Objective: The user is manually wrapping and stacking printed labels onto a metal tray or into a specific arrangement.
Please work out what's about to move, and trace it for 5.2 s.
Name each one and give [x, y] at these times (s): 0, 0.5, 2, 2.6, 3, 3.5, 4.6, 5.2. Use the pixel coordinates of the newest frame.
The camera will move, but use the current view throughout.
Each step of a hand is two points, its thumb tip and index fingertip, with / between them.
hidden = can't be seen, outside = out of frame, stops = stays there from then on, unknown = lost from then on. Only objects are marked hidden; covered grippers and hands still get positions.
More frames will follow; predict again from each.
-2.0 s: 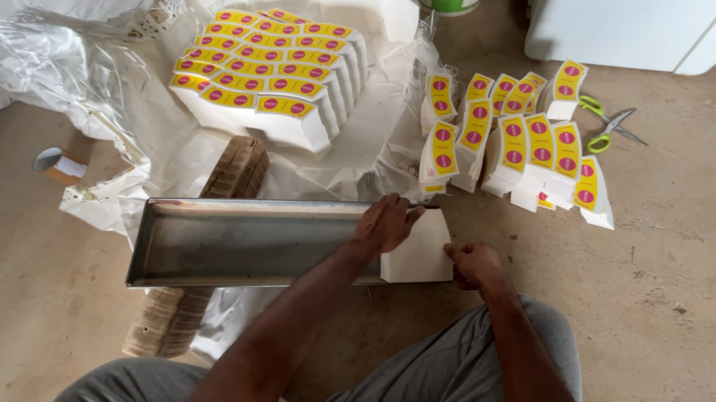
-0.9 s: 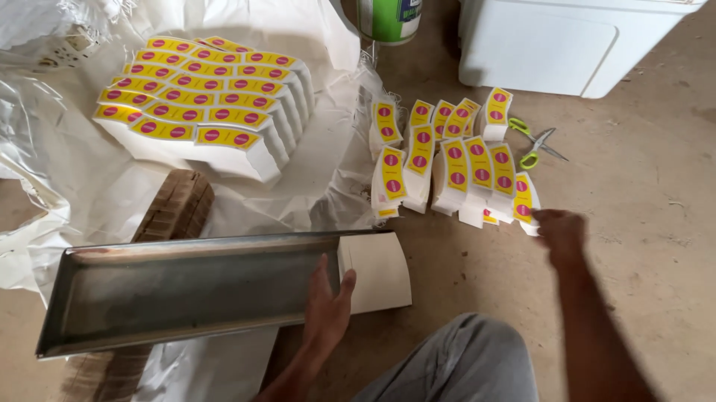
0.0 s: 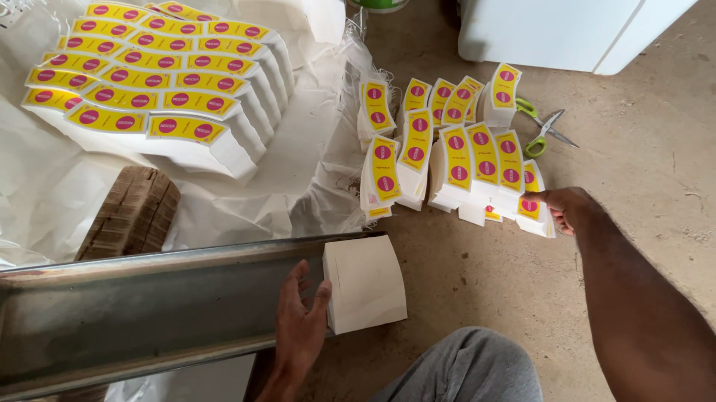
thin stack of yellow labels: [534, 200] [527, 194] outside outside outside [374, 304] [323, 298] [324, 293]
left hand: [325, 284]/[301, 264] [325, 282]/[301, 263] outside/[462, 352] outside/[508, 373] outside/[497, 372] [378, 367]/[355, 360] [321, 257]/[310, 252] [352, 329]/[345, 248]
right hand: [522, 200]/[546, 208] [517, 200]/[529, 204] outside outside/[580, 401] outside/[572, 398] [385, 315]/[392, 269] [413, 279]/[414, 277] [409, 274]/[418, 272]

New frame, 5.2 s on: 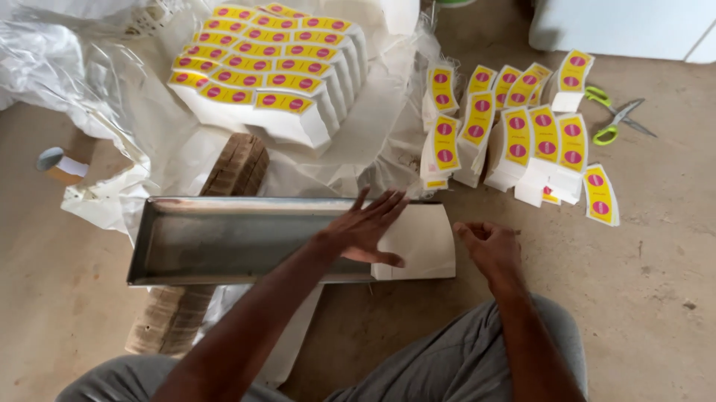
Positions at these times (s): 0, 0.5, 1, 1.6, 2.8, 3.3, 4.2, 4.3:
loose yellow label with pink circles: [600, 194] [600, 194] [596, 196] [596, 190] [573, 141] [573, 137] hidden hidden
loose yellow label with pink circles: hidden hidden hidden hidden [593, 193] [594, 183] [577, 126] [569, 126]
left hand: [407, 259]/[405, 196] [404, 246]/[396, 185] [388, 204]/[373, 165] [350, 196]/[335, 168] [345, 199]/[329, 173] stops
right hand: [460, 223]/[468, 226] [510, 210]/[510, 211] [587, 206]/[625, 207] [582, 204]/[628, 202] [579, 141]/[589, 154] [579, 199]/[614, 202] [574, 139]/[583, 153] [568, 139]/[585, 155]

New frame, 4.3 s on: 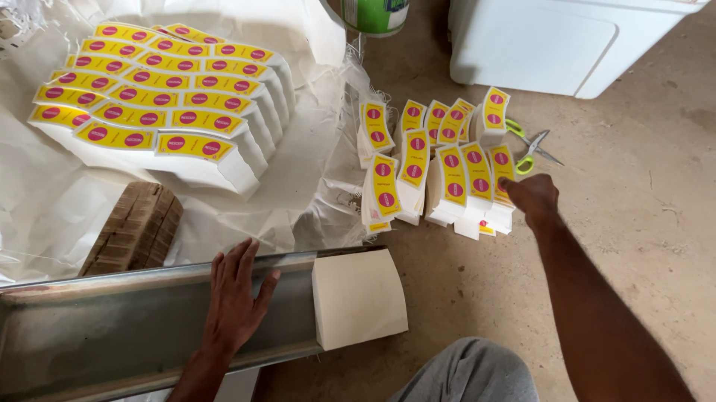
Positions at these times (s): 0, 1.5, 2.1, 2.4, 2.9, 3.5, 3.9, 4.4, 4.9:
thick stack of yellow labels: [501, 186] [528, 339] outside outside outside outside outside outside outside
left hand: [275, 274]/[253, 242] [468, 378]/[459, 311] outside outside/[499, 396] outside/[521, 399] outside/[524, 389] outside/[511, 369] outside/[518, 369] outside/[511, 367]
right hand: [502, 181]/[517, 195] [557, 348]/[571, 307] outside outside outside outside outside outside outside

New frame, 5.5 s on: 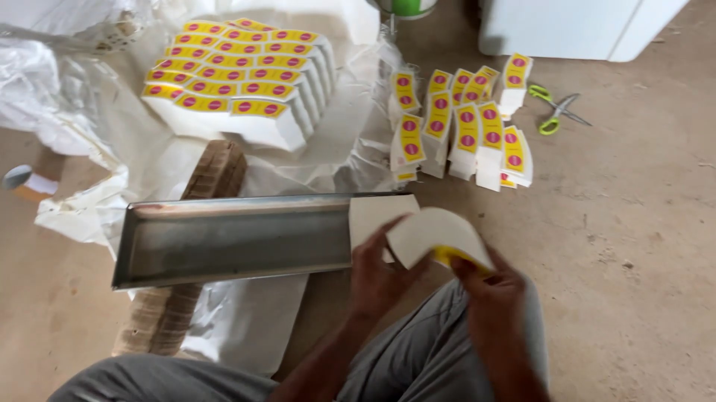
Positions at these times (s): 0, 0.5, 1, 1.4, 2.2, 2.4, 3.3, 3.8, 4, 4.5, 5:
thick stack of yellow labels: [439, 238] [316, 219] [329, 226] [333, 231] [338, 242] [338, 235] [341, 240] stops
left hand: [433, 258]/[413, 215] [322, 230]/[291, 213] [335, 249]/[306, 222] [332, 271]/[310, 225] [336, 250]/[325, 245] [346, 256]/[313, 228] [349, 263]/[314, 230] [303, 234]/[302, 225] [304, 235]/[303, 227] [336, 265]/[319, 238] [341, 267]/[316, 238]
right hand: [456, 263]/[469, 241] [357, 277]/[361, 266] [335, 206]/[344, 231] [315, 219]/[337, 228] [354, 219]/[365, 218] [348, 201]/[353, 198] [344, 214]/[346, 208] [321, 205]/[320, 206] [320, 207]/[320, 207] [324, 212]/[327, 207] [335, 213]/[335, 199]

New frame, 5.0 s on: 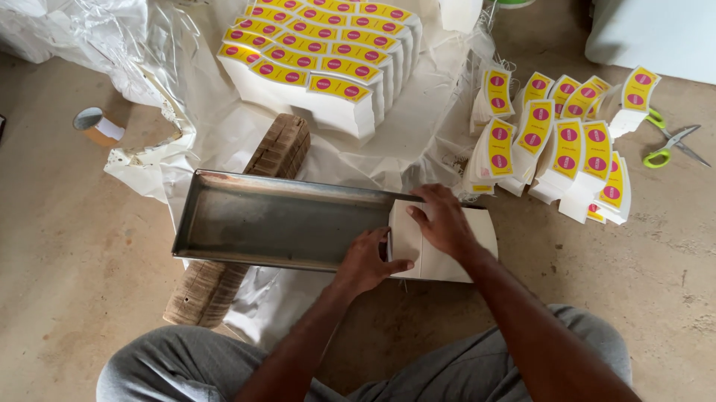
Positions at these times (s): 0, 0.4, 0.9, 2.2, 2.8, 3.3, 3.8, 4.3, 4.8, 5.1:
uneven stack of yellow labels: [614, 186] [614, 186] [614, 186] [600, 178] [602, 175] [669, 186] outside outside outside outside
left hand: [412, 268]/[386, 230] [419, 273]/[384, 221] [420, 272]/[384, 222] [414, 237]/[382, 212] [413, 238]/[380, 216] [408, 240]/[381, 214] outside/[656, 365] outside/[613, 375] outside/[605, 363] outside/[609, 364]
right hand: [413, 208]/[415, 194] [421, 241]/[425, 194] [423, 205]/[421, 190] [590, 170]/[596, 184] [592, 167]/[596, 177] [677, 181]/[683, 192] outside/[642, 369] outside/[659, 392] outside outside

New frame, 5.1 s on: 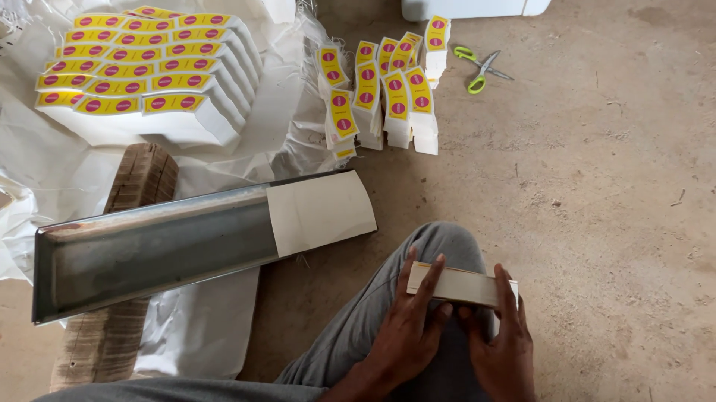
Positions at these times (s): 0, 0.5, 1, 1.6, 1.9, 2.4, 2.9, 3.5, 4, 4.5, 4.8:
uneven stack of yellow labels: [461, 287] [460, 286] [412, 247] [276, 230] [272, 228] [261, 236] [265, 241] [273, 253] [265, 238] stops
left hand: [448, 308]/[441, 259] [443, 297]/[435, 254] [394, 268]/[379, 235] [266, 273]/[235, 241] [270, 271]/[239, 239] [261, 260]/[246, 260] [244, 193]/[246, 194] [270, 203]/[264, 207] [261, 207]/[245, 189] [232, 214]/[219, 206] [236, 213]/[220, 205]
right hand: [464, 309]/[502, 267] [474, 307]/[504, 271] [434, 263]/[442, 237] [285, 228]/[282, 244] [250, 202]/[264, 208] [227, 219]/[254, 203] [309, 199]/[323, 198] [325, 193]/[333, 196] [362, 163]/[365, 171] [415, 102]/[430, 122] [409, 104]/[425, 122]

